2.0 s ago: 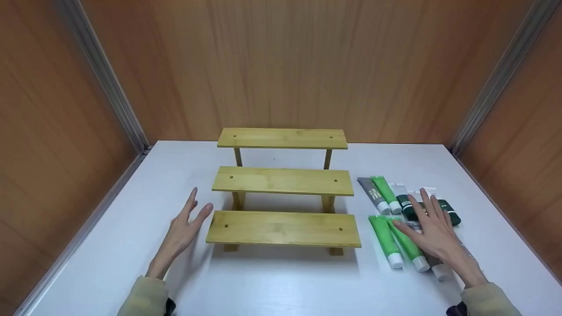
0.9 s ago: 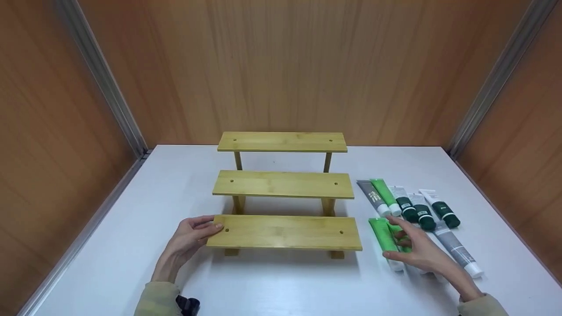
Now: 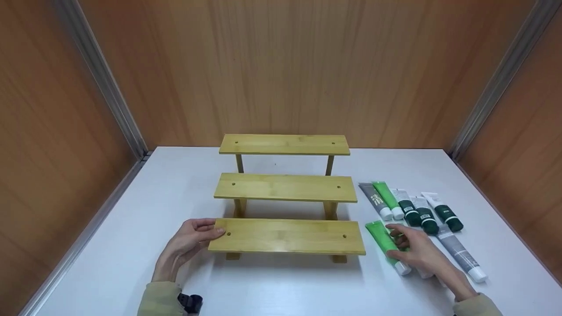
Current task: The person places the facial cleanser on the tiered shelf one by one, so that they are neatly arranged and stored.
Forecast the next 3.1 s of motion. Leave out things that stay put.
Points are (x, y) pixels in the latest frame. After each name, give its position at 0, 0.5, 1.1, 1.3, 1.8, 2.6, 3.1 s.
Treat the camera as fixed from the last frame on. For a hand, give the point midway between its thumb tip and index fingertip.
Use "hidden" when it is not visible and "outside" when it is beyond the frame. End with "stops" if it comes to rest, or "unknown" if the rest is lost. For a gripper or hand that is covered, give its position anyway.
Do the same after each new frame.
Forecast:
light green cleanser tube: (387, 247) (387, 247) (385, 245) (384, 245) (387, 233) (380, 204) (367, 178)
right hand: (381, 241) (381, 241) (379, 241) (380, 242) (386, 237) (377, 207) (361, 181)

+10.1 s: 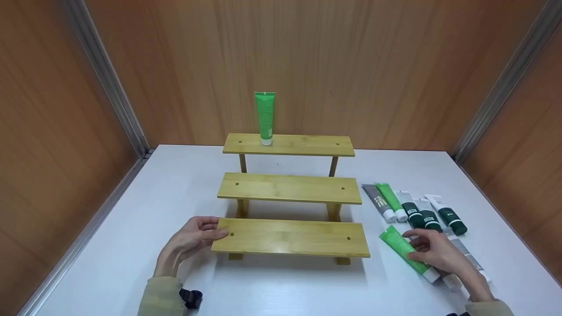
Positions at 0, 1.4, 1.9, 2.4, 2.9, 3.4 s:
light green cleanser tube: (408, 253) (404, 240) (398, 230) (391, 214) (382, 193) (364, 166)
right hand: (400, 247) (398, 237) (394, 224) (386, 211) (376, 189) (357, 163)

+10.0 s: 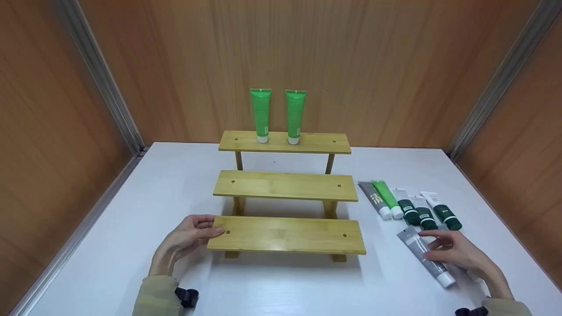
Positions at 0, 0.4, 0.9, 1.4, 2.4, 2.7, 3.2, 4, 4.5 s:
gray cleanser tube: (425, 255) (425, 253) (423, 246) (419, 239) (404, 205) (397, 191) (387, 168) (364, 137) (349, 125)
right hand: (417, 246) (419, 246) (419, 240) (416, 235) (399, 201) (392, 187) (384, 163) (359, 134) (344, 123)

